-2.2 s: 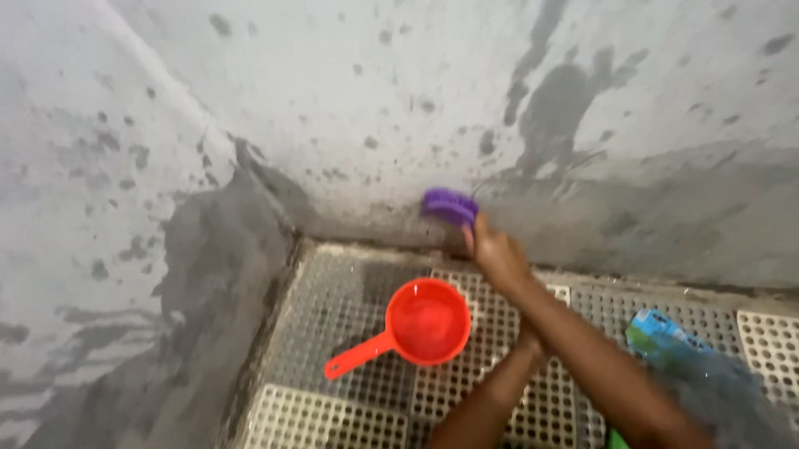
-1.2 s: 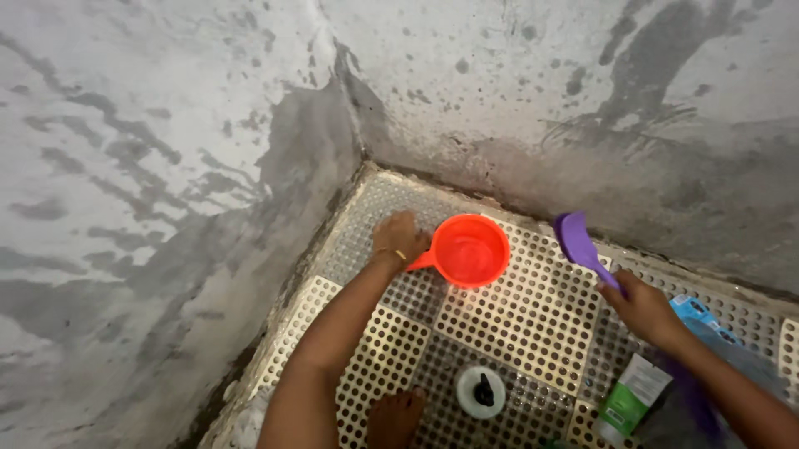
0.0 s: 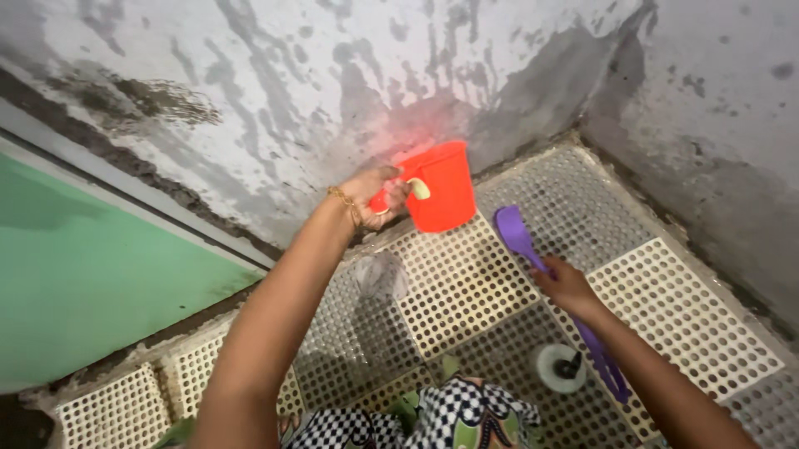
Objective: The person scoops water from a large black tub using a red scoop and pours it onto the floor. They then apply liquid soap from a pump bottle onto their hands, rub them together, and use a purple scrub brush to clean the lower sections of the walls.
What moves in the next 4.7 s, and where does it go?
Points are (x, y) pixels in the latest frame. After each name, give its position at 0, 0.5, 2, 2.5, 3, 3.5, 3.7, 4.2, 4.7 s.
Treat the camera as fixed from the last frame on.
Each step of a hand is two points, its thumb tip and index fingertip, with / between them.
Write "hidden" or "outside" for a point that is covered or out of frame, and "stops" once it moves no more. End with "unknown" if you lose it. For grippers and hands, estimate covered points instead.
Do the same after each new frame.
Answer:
purple long-handled scrub brush: (546, 272) (534, 274) (440, 167) (414, 184) (369, 208) (356, 221) (388, 198) (349, 219) (383, 207)
red plastic water scoop: (433, 187) (366, 242) (494, 165) stops
left hand: (400, 175)/(407, 184) (371, 264)/(373, 271) (379, 211)/(364, 225) (361, 233)/(356, 246) (330, 252)/(328, 268) (322, 270)/(324, 288) (343, 249)/(341, 261) (308, 265)/(308, 284) (346, 257)/(337, 262)
right hand: (534, 273)/(536, 271) (531, 252)/(521, 261) (401, 193)/(399, 195) (420, 162)/(417, 173) (388, 181)/(371, 194) (376, 188)/(364, 197) (402, 169)/(388, 182) (369, 188)/(355, 204) (406, 178)/(388, 194)

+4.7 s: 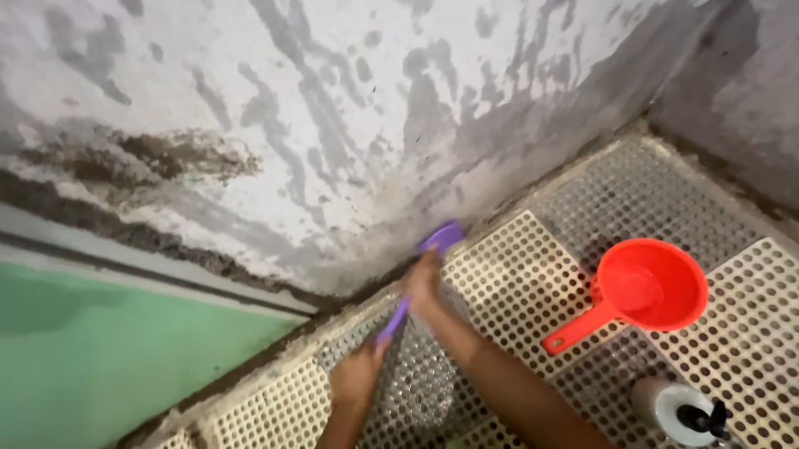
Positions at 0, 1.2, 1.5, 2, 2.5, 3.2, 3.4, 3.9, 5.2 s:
purple long-handled scrub brush: (418, 279) (465, 254) (377, 308) (450, 266) (479, 242) (489, 243) (448, 289) (513, 246) (546, 272)
red plastic water scoop: (647, 287) (647, 287) (647, 287) (647, 287) (647, 287) (647, 287) (647, 287) (647, 287) (654, 258)
left hand: (388, 345)/(376, 348) (424, 308)/(406, 307) (360, 373)/(345, 379) (419, 317)/(409, 324) (450, 287)/(437, 294) (459, 283)/(444, 298) (424, 333)/(416, 347) (494, 286)/(493, 304) (517, 294)/(540, 285)
right hand: (437, 244)/(420, 263) (434, 248)/(419, 261) (394, 284)/(385, 298) (436, 279)/(430, 284) (459, 267)/(460, 269) (467, 249)/(468, 254) (437, 293)/(440, 297) (498, 252)/(495, 256) (612, 284)/(610, 269)

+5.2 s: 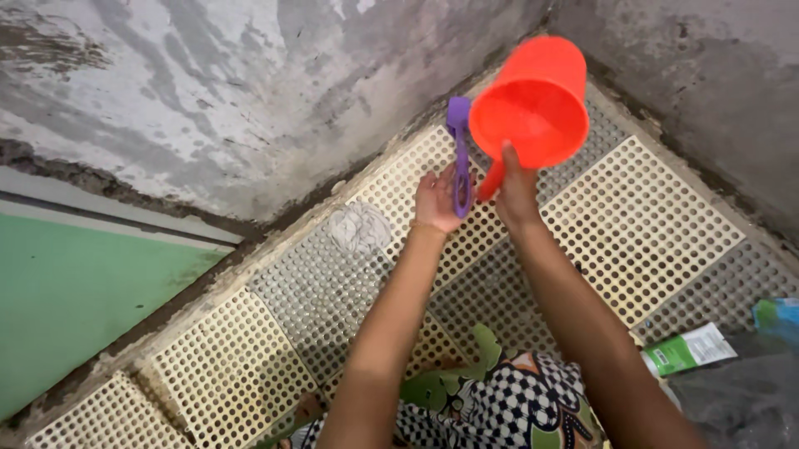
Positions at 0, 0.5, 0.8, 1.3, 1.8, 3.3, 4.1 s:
purple long-handled scrub brush: (461, 152) (486, 152) (460, 142) (437, 178) (351, 207) (411, 142) (417, 139)
red plastic water scoop: (532, 107) (518, 79) (559, 112) (571, 204) stops
left hand: (434, 175)/(455, 166) (482, 122)/(497, 115) (456, 166)/(460, 178) (411, 229)/(415, 214) (336, 261)/(333, 243) (386, 178)/(382, 180) (394, 184)/(389, 178)
right hand: (509, 150)/(511, 139) (521, 119)/(518, 110) (539, 142)/(526, 138) (456, 202)/(469, 177) (352, 219)/(341, 231) (418, 147)/(397, 160) (430, 128)/(412, 139)

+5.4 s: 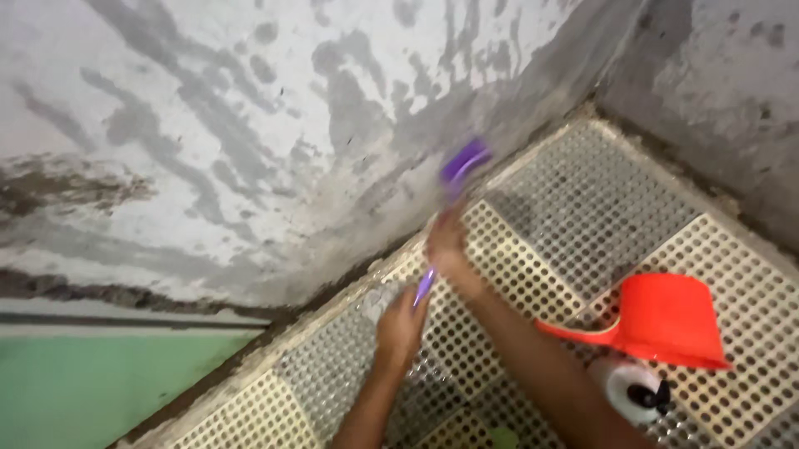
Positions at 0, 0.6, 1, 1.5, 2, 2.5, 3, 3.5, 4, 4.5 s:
purple long-handled scrub brush: (444, 222) (357, 275) (330, 309) (350, 284) (331, 260) (317, 319) (322, 371) (269, 399) (167, 408) outside
left hand: (425, 304)/(417, 292) (358, 341)/(350, 335) (346, 367)/(358, 378) (352, 351)/(349, 349) (333, 357)/(327, 351) (347, 405)/(362, 423) (363, 432)/(386, 440) outside outside outside
right hand: (469, 200)/(448, 225) (359, 256)/(345, 288) (323, 287)/(318, 312) (352, 266)/(340, 292) (337, 265)/(321, 294) (311, 317)/(311, 349) (311, 355)/(315, 375) (267, 356)/(257, 403) (234, 334)/(193, 370) (211, 357)/(224, 373)

